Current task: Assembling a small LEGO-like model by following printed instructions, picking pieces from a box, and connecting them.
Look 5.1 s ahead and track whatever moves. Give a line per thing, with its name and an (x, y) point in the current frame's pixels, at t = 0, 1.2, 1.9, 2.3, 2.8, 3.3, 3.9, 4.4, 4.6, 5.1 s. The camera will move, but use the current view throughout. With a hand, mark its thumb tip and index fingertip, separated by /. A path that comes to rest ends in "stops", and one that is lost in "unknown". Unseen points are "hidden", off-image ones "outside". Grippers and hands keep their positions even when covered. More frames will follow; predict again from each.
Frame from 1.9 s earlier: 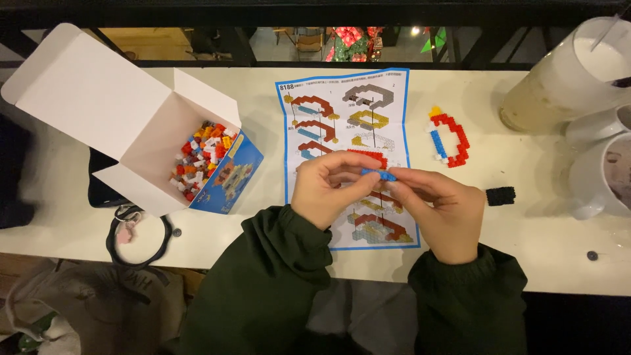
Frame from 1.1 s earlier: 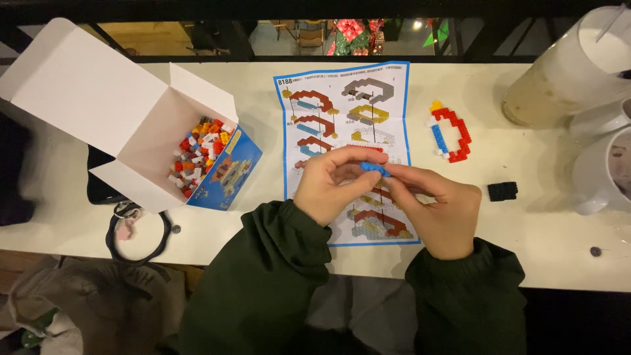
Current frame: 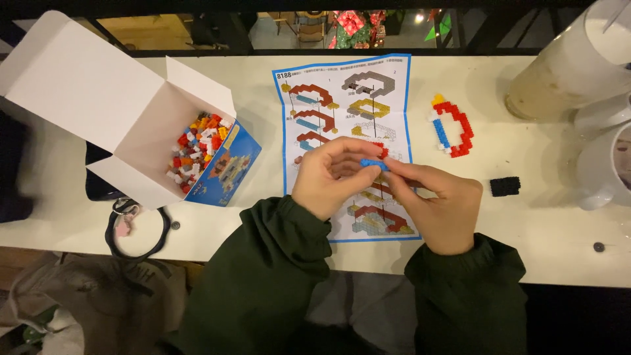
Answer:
small blue brick strip: (374, 164) (365, 198) (372, 202) (382, 192) (382, 185) (398, 168) (400, 168) (403, 169) (403, 170) (397, 169)
red and white brick assembly: (374, 145) (374, 145) (357, 142) (351, 137) (360, 128) (338, 112) (335, 115) (338, 114) (338, 115) (356, 135)
left hand: (379, 169)/(380, 145) (310, 195)/(322, 136) (332, 161)/(344, 141) (339, 152)/(335, 131) (345, 155)/(349, 118) (324, 132)/(328, 108) (321, 130)/(328, 109) (322, 130)/(328, 109) (321, 130)/(327, 109) (336, 148)/(344, 127)
right hand: (386, 176)/(390, 156) (373, 209)/(377, 195) (377, 220)/(372, 183) (381, 208)/(384, 181) (384, 193)/(391, 179) (401, 169)/(401, 161) (405, 170)/(403, 161) (406, 170)/(404, 166) (406, 170)/(403, 167) (401, 171)/(398, 169)

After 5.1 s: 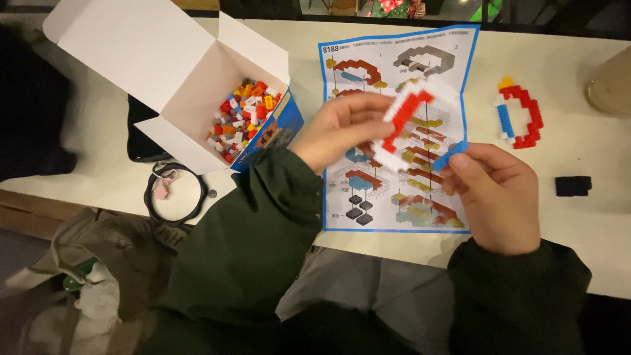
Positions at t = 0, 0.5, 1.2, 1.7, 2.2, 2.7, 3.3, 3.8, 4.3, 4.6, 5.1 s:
small blue brick strip: (450, 156) (430, 159) (430, 158) (430, 159) (430, 160) (429, 159) (430, 159) (430, 159) (429, 159) (428, 160) (456, 151)
red and white brick assembly: (407, 115) (429, 145) (430, 147) (429, 148) (429, 150) (428, 149) (429, 149) (428, 149) (427, 147) (426, 149) (387, 92)
left hand: (388, 127)/(397, 106) (412, 164)/(422, 131) (409, 169)/(418, 134) (408, 171)/(418, 138) (407, 174)/(418, 141) (409, 172)/(416, 139) (410, 175)/(419, 140) (408, 173)/(419, 139) (407, 170)/(416, 137) (408, 168)/(417, 136) (368, 93)/(383, 70)
right hand: (454, 159)/(450, 156) (440, 163)/(437, 161) (441, 161)/(438, 159) (442, 162)/(439, 157) (440, 162)/(438, 160) (439, 160)/(438, 160) (439, 161)/(437, 158) (439, 160)/(436, 159) (438, 160)/(433, 161) (439, 161)/(435, 160) (465, 147)/(461, 149)

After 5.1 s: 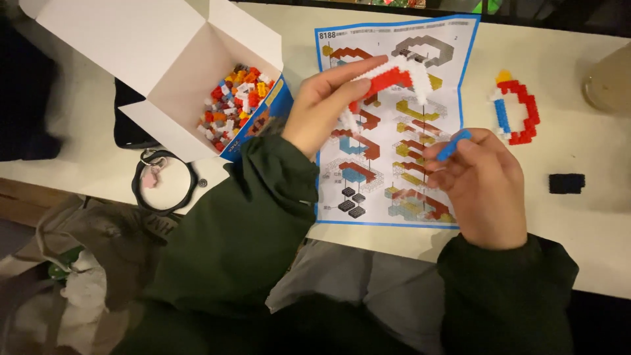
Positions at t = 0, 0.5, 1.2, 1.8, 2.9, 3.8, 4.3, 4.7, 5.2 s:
small blue brick strip: (453, 146) (477, 146) (390, 225) (407, 218) (433, 134) (433, 136) (433, 136) stops
red and white brick assembly: (385, 82) (396, 95) (399, 101) (404, 103) (434, 117) (437, 119) (438, 118) (435, 121) (434, 122)
left hand: (365, 83)/(380, 60) (377, 94)/(396, 72) (379, 96)/(402, 84) (383, 101)/(403, 86) (424, 134)/(426, 106) (425, 137)/(428, 105) (429, 137)/(434, 104) (430, 143)/(431, 107) (425, 145)/(427, 110)
right hand: (462, 142)/(457, 144) (480, 146)/(474, 142) (388, 227)/(386, 211) (401, 221)/(407, 214) (443, 137)/(442, 132) (443, 138)/(439, 135) (443, 137)/(437, 135) (439, 140)/(436, 137) (438, 141)/(435, 137)

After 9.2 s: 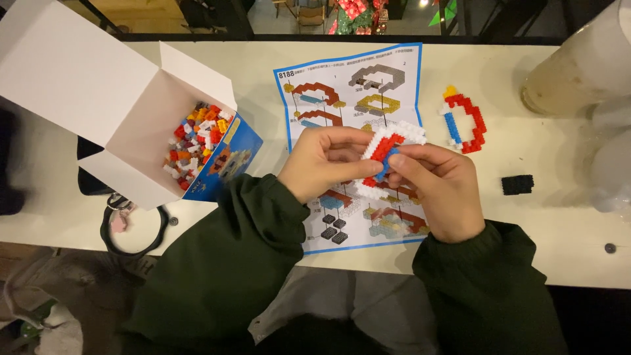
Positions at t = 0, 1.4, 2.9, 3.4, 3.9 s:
small blue brick strip: (386, 163) (386, 161) (374, 151) (370, 155) (367, 159)
red and white brick assembly: (385, 149) (383, 148) (371, 142) (374, 143) (366, 148)
left hand: (381, 171)/(380, 139) (382, 167)/(380, 139) (365, 148)/(368, 127) (372, 158)/(368, 140) (362, 147)/(370, 139)
right hand: (395, 159)/(393, 152) (392, 158)/(392, 151) (442, 138)/(435, 140) (387, 184)/(373, 157) (388, 188)/(377, 151)

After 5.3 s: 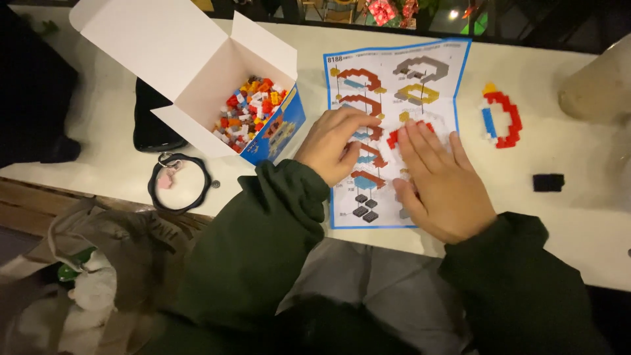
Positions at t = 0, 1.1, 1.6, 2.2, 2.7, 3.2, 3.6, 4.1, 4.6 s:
small blue brick strip: hidden (407, 146) (394, 145) (394, 144) (392, 142) (400, 144) (400, 144) hidden hidden
red and white brick assembly: (404, 132) (408, 139) (390, 138) (391, 137) (388, 136) (400, 137) (400, 137) hidden hidden
open blue and white box of bricks: (245, 112) (245, 112) (245, 112) (245, 112) (245, 112) (245, 112) (239, 103) (385, 173) (461, 272)
left hand: (354, 141)/(378, 123) (370, 160)/(380, 127) (329, 131)/(366, 102) (336, 141)/(363, 116) (361, 192)/(366, 127) (324, 201)/(305, 194) (272, 144)/(169, 91) (306, 218)/(297, 138) (484, 348)/(455, 267)
right hand: (398, 181)/(401, 133) (423, 159)/(432, 126) (401, 186)/(396, 142) (400, 189)/(395, 143) (397, 188)/(395, 137) (411, 189)/(419, 120) (418, 162)/(428, 116) (589, 181)/(585, 147) (471, 258)/(475, 249)

